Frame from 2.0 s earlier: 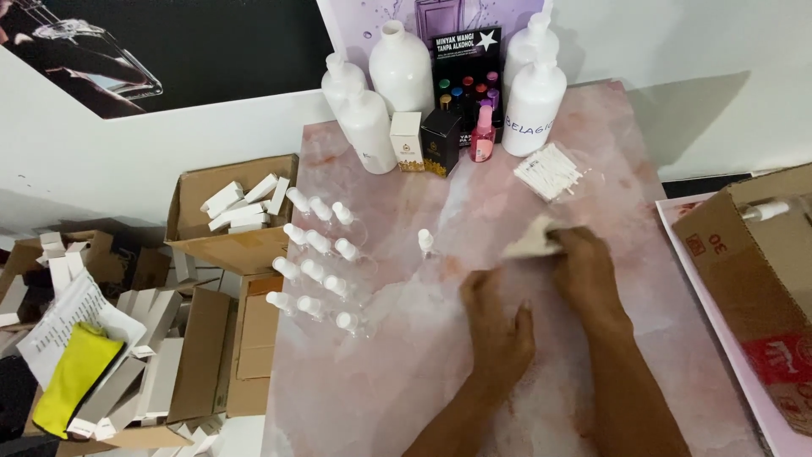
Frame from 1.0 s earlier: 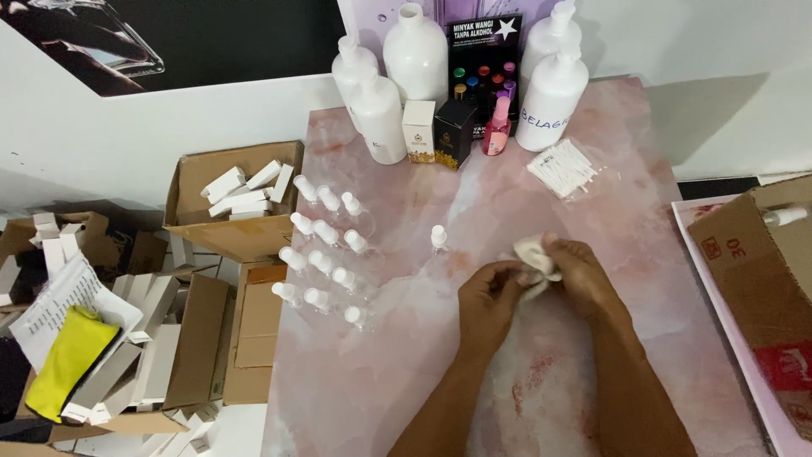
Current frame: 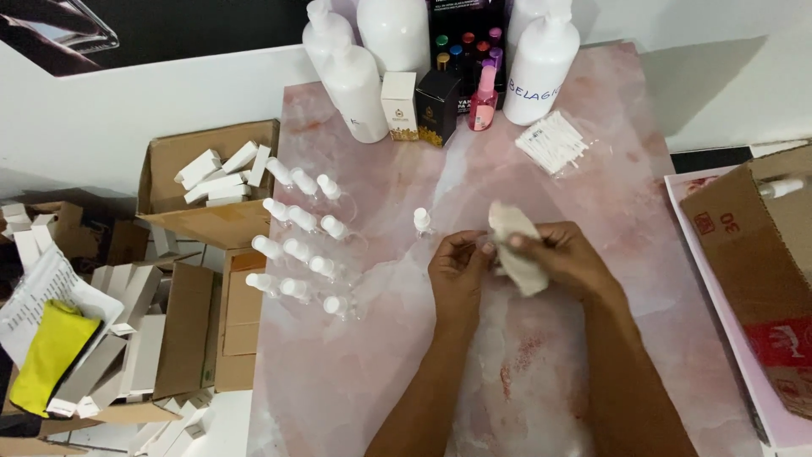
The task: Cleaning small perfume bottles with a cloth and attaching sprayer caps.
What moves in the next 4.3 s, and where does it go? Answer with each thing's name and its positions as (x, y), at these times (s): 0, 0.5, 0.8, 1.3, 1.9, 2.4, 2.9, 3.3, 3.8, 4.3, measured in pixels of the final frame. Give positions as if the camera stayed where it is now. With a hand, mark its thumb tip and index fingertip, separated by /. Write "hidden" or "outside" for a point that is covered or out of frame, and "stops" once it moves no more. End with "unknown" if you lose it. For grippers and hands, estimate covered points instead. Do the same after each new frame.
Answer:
cream cleaning cloth: (518, 249) (513, 237) (518, 249) (522, 263) (517, 245) (525, 217) (507, 213) (548, 259) (526, 270) (523, 281)
left hand: (492, 242)/(481, 233) (499, 242)/(497, 235) (479, 235)/(489, 237) (481, 234)/(490, 237) (474, 230)/(481, 231) (476, 233)/(485, 231) (476, 233)/(482, 227) (478, 233)/(482, 229) (481, 232)/(485, 230) (472, 233)/(480, 235)
right hand: (502, 239)/(503, 251) (505, 222)/(501, 231) (521, 225)/(508, 210) (508, 236)/(502, 231) (530, 275)/(542, 215) (556, 210)/(568, 202) (523, 215)/(538, 208) (547, 213)/(570, 203) (501, 240)/(491, 237) (488, 252)/(480, 246)

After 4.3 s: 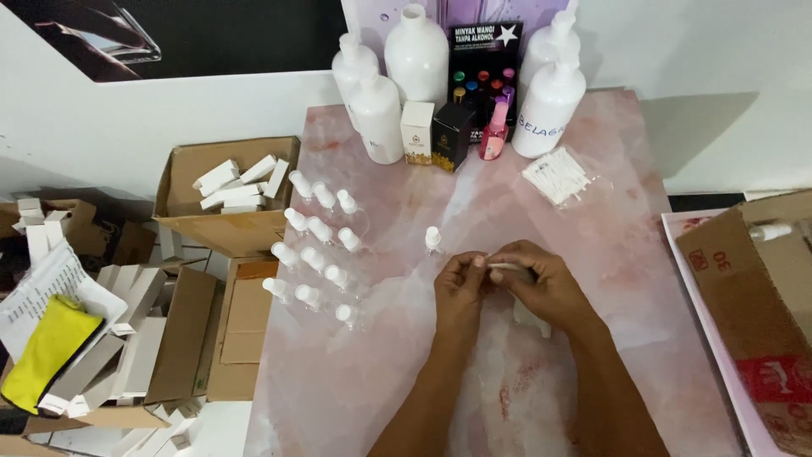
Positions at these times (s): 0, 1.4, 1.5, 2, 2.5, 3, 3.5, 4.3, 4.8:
cream cleaning cloth: (525, 302) (512, 277) (511, 274) (514, 280) (525, 281) (519, 226) stops
clear spray bottle with white top: (434, 242) (434, 242) (434, 242) (434, 242) (434, 242) (434, 242) (434, 242) (487, 269) (482, 270)
small clear plastic cap: hidden hidden hidden hidden hidden (505, 269) (510, 244) (488, 257) (483, 261)
left hand: (478, 254)/(485, 257) (507, 262)/(502, 267) (505, 260)/(498, 270) (506, 270)/(518, 257) (511, 271)/(518, 272) (495, 264)/(494, 266) (452, 261)/(400, 249) (501, 270)/(494, 244) (502, 278)/(492, 251)
right hand: (492, 272)/(486, 266) (530, 252)/(513, 269) (533, 262)/(507, 256) (510, 248)/(499, 259) (523, 246)/(515, 267) (497, 286)/(491, 260) (518, 243)/(519, 224) (492, 258)/(491, 242) (486, 258)/(485, 250)

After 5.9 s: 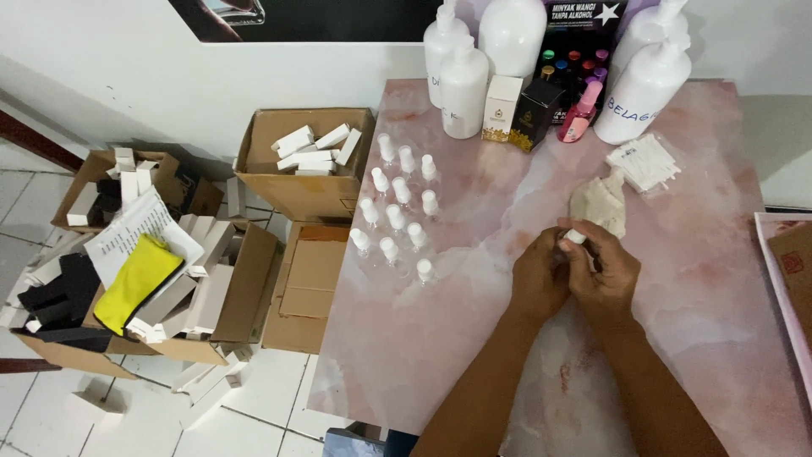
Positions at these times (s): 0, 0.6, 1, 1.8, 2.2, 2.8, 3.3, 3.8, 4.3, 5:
clear spray bottle with white top: (567, 246) (563, 323) (485, 348) (361, 290) (355, 283) (354, 285) (356, 276) stops
small clear plastic cap: (575, 236) (573, 316) (487, 340) (356, 281) (350, 274) stops
clear spray bottle with white top: (426, 272) (426, 272) (426, 272) (426, 272) (426, 272) (403, 277) stops
left hand: (578, 256)/(570, 232) (548, 338)/(553, 308) (480, 364)/(486, 329) (378, 306)/(364, 291) (381, 297)/(357, 284) (381, 298)/(354, 282) (393, 332)/(366, 312) (644, 334)/(641, 324) outside outside
right hand: (565, 240)/(573, 221) (593, 255)/(561, 254) (517, 316)/(508, 300) (404, 359)/(383, 303) (401, 343)/(387, 315) (406, 302)/(416, 278) (430, 321)/(434, 295) (651, 343)/(651, 335) outside outside

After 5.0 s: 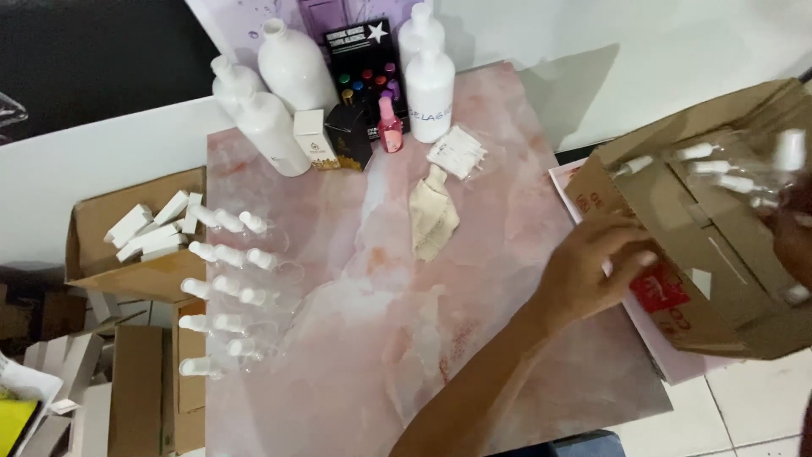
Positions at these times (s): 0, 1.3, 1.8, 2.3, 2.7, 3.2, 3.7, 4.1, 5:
clear perfume bottle body: (787, 190) (366, 264) (391, 281) (392, 280) (388, 280) stops
white sprayer cap with tube: (790, 150) (352, 233) (400, 246) (395, 244) (398, 244) (393, 246) (392, 244) (396, 243) (389, 242)
left hand: (649, 257)/(650, 234) (343, 244)/(371, 237) (389, 256)/(406, 261) (397, 253)/(408, 261) (383, 246)/(399, 272) (370, 244)/(394, 270) (372, 244)/(401, 258) (374, 242)/(398, 268) (365, 240)/(399, 253)
right hand: (762, 197)/(774, 200) (383, 261)/(376, 259) (401, 239)/(395, 242) (400, 236)/(385, 238) (390, 256)/(392, 243) (395, 254)/(387, 234) (394, 251)/(390, 223) (393, 260)/(397, 224) (398, 246)/(393, 212)

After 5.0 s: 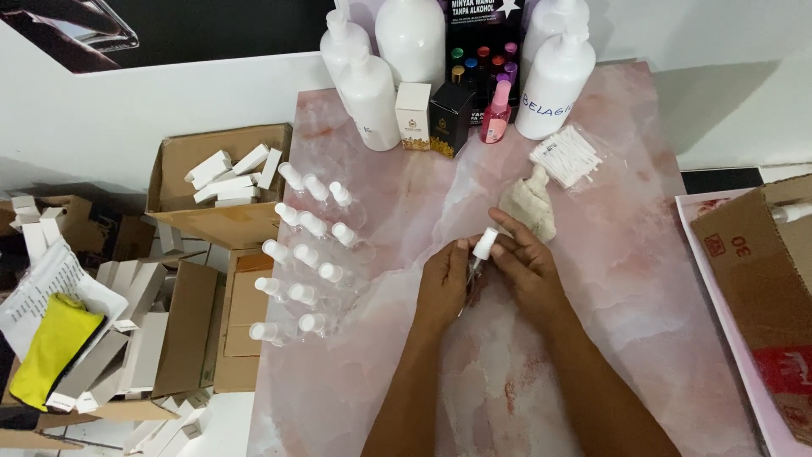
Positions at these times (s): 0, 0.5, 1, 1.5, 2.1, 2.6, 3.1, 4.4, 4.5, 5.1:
cream cleaning cloth: (529, 207) (529, 207) (529, 207) (529, 207) (529, 207) (529, 207) (529, 207) (475, 280) (466, 273) (513, 263)
clear perfume bottle body: (472, 279) (471, 280) (471, 281) (474, 281) (479, 274) (475, 276) (475, 275) (437, 260) (429, 260) (481, 272)
white sprayer cap with tube: (485, 244) (486, 242) (487, 243) (486, 243) (529, 219) (617, 211) (611, 226) stops
left hand: (463, 237)/(493, 258) (466, 237)/(486, 274) (465, 240)/(485, 274) (464, 240)/(486, 273) (468, 240)/(487, 275) (467, 242)/(477, 276) (464, 240)/(484, 269) (463, 246)/(450, 230) (451, 241)/(438, 229) (481, 255)/(479, 223)
right hand: (491, 249)/(490, 210) (483, 254)/(493, 213) (478, 260)/(496, 214) (478, 265)/(502, 213) (529, 231)/(540, 202) (611, 218)/(620, 209) (546, 238)/(549, 231) (486, 279)/(496, 249) (484, 283)/(490, 277) (552, 251)/(534, 234)

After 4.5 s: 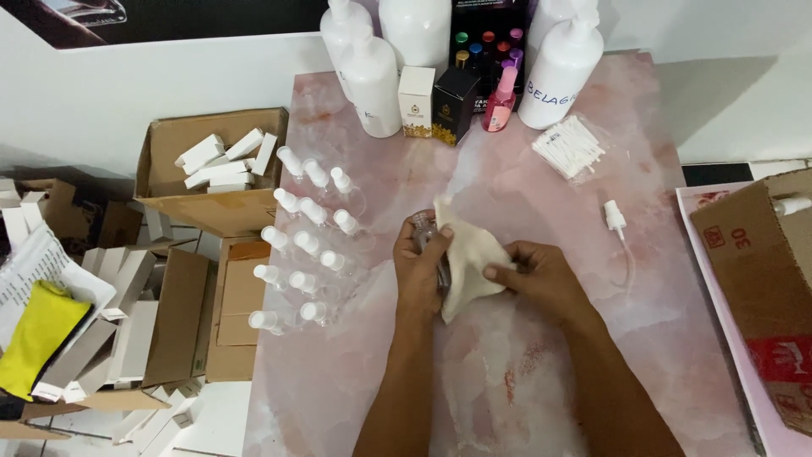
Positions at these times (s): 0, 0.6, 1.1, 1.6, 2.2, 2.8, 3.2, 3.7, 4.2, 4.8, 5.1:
cream cleaning cloth: (469, 260) (517, 251) (510, 259) (503, 243) (556, 255) (555, 254) (516, 254) (529, 256) (503, 239) (485, 239) (473, 236)
clear perfume bottle body: (430, 248) (483, 260) (488, 261) (466, 261) (504, 278) (482, 265) (474, 265) (495, 268) (478, 261) (461, 267) (487, 262)
left hand: (453, 228)/(439, 217) (483, 243)/(481, 211) (492, 247)/(501, 266) (460, 237)/(467, 235) (493, 245)/(498, 261) (471, 235)/(484, 242) (469, 233)/(482, 246) (492, 248)/(491, 221) (477, 237)/(469, 212) (464, 234)/(451, 205) (471, 248)/(450, 222)
right hand: (485, 271)/(491, 266) (553, 240)/(536, 223) (520, 230)/(498, 242) (486, 243)/(478, 225) (547, 211)/(522, 224) (503, 238)/(496, 230) (501, 241)/(497, 233) (512, 236)/(506, 244) (503, 251)/(488, 250) (483, 255)/(515, 229) (480, 269)/(481, 242)

